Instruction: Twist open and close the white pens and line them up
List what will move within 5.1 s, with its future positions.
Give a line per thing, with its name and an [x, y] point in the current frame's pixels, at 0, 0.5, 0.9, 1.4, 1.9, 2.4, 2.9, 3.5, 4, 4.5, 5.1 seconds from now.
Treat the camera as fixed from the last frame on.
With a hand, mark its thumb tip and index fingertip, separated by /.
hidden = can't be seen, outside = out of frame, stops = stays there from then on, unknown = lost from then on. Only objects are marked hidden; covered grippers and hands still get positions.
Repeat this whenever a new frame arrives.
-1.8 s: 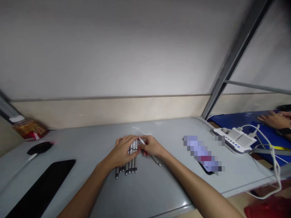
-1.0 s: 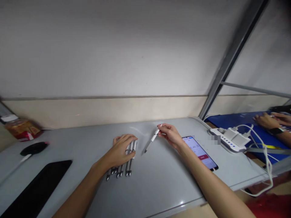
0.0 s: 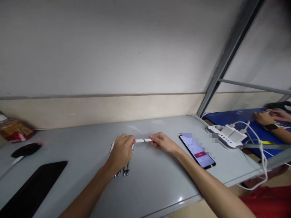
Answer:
white pen with grey grip: [138, 140] [139, 140] [140, 142] [140, 144] [141, 142] [139, 139] [138, 139] [143, 142] [143, 144] [144, 143] [145, 140]
left hand: [131, 143]/[135, 146] [134, 142]/[135, 147] [138, 144]/[138, 144] [139, 144]/[139, 147] [138, 145]/[144, 141] [137, 142]/[143, 138] [137, 142]/[141, 139] [139, 145]/[143, 144] [140, 146]/[142, 148] [138, 143]/[140, 142] [135, 140]/[136, 143]
right hand: [149, 136]/[153, 146] [149, 140]/[148, 139] [150, 142]/[149, 138] [150, 143]/[146, 146] [150, 145]/[146, 140] [155, 138]/[155, 141] [157, 128]/[154, 130] [149, 143]/[145, 143] [144, 146]/[142, 144] [145, 144]/[144, 143] [147, 142]/[145, 141]

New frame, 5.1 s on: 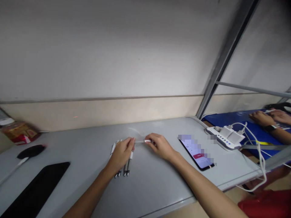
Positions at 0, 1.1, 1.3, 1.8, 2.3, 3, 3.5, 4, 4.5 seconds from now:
white pen with grey grip: [145, 141] [144, 148] [146, 147] [154, 135] [164, 136] [163, 136] [163, 136] [166, 148] [168, 151]
white pen with grey grip: [130, 159] [130, 159] [130, 159] [130, 159] [130, 159] [133, 156] [133, 154] [133, 153] [134, 147]
left hand: [136, 141]/[136, 145] [134, 147]/[137, 151] [136, 146]/[141, 149] [139, 147]/[138, 144] [133, 149]/[135, 147] [138, 151]/[139, 148] [136, 151]/[138, 151] [136, 151]/[139, 150] [138, 145]/[140, 142]
right hand: [147, 143]/[145, 143] [144, 149]/[143, 153] [145, 149]/[145, 154] [159, 129]/[158, 130] [163, 125]/[161, 120] [161, 126]/[159, 121] [160, 127]/[159, 124] [158, 138]/[157, 139] [162, 138]/[163, 135]

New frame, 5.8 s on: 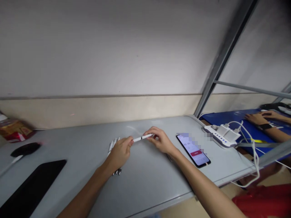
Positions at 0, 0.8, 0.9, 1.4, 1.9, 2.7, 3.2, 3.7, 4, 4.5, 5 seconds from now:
white pen with grey grip: [137, 139] [139, 141] [139, 141] [140, 140] [143, 137] [138, 139] [138, 141] [138, 141] [137, 141] [136, 142] [166, 132]
left hand: [130, 143]/[132, 147] [136, 143]/[136, 145] [135, 143]/[136, 145] [136, 143]/[139, 144] [133, 142]/[137, 140] [135, 142]/[137, 144] [135, 142]/[137, 144] [135, 142]/[137, 145] [135, 142]/[136, 145] [130, 144]/[131, 149] [132, 142]/[133, 141]
right hand: [147, 139]/[145, 137] [148, 140]/[148, 139] [148, 142]/[147, 136] [151, 137]/[148, 138] [155, 133]/[152, 132] [148, 138]/[146, 134] [150, 137]/[150, 142] [150, 138]/[150, 140] [148, 140]/[149, 140] [147, 141]/[145, 143] [165, 119]/[161, 119]

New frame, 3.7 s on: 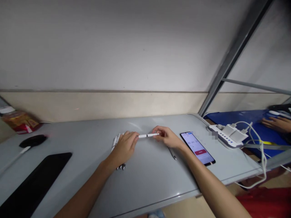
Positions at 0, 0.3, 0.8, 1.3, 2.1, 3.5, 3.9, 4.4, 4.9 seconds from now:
white pen with grey grip: [141, 136] [141, 136] [140, 137] [171, 129] [171, 131] [175, 146] [172, 145] [172, 145] [172, 147]
white pen with grey grip: hidden hidden hidden hidden hidden [130, 153] [131, 153] [131, 154] [142, 141]
left hand: [139, 138]/[140, 140] [139, 138]/[140, 140] [133, 139]/[135, 145] [136, 138]/[136, 137] [132, 141]/[133, 142] [135, 143]/[136, 144] [135, 143]/[136, 144] [135, 145]/[137, 142] [144, 142]/[145, 141]
right hand: [153, 134]/[153, 137] [152, 136]/[152, 137] [151, 137]/[149, 139] [170, 116]/[165, 115] [170, 116]/[167, 115] [170, 133]/[167, 133] [167, 134]/[166, 135] [167, 131]/[166, 132] [151, 135]/[152, 140]

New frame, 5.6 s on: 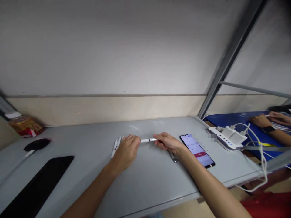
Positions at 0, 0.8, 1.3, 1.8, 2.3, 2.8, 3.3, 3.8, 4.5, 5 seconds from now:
left hand: [138, 142]/[139, 147] [136, 140]/[138, 145] [139, 141]/[140, 143] [139, 141]/[144, 138] [137, 141]/[142, 140] [139, 141]/[140, 146] [138, 140]/[140, 142] [138, 140]/[139, 143] [138, 140]/[139, 144] [131, 142]/[135, 146]
right hand: [153, 135]/[156, 144] [153, 137]/[153, 140] [152, 140]/[150, 138] [157, 136]/[154, 136] [157, 135]/[153, 134] [151, 141]/[149, 140] [153, 137]/[153, 143] [152, 140]/[152, 139] [153, 137]/[155, 143] [150, 140]/[149, 142]

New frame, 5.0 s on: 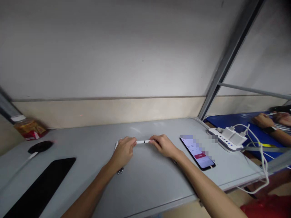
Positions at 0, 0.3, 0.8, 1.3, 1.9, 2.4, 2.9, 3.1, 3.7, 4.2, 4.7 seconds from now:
white pen with grey grip: [139, 142] [142, 139] [168, 137] [168, 137] [164, 141] [165, 148] stops
white pen with grey grip: hidden hidden [126, 155] [126, 155] [130, 155] [130, 156] [130, 156] [130, 156] [130, 156] [130, 156] [132, 154]
left hand: [132, 144]/[135, 148] [136, 142]/[140, 144] [134, 140]/[134, 141] [127, 144]/[128, 141] [134, 145]/[133, 143] [134, 146]/[134, 144] [134, 146]/[134, 144] [134, 146]/[134, 144] [135, 145]/[134, 144] [135, 146]/[135, 145] [134, 151]/[137, 147]
right hand: [151, 142]/[150, 144] [153, 136]/[154, 140] [168, 123]/[168, 122] [168, 123]/[167, 122] [159, 131]/[157, 130] [160, 136]/[159, 136] [160, 138]/[159, 137] [160, 139]/[159, 136] [167, 136]/[164, 136] [167, 137]/[164, 137] [163, 133]/[161, 132]

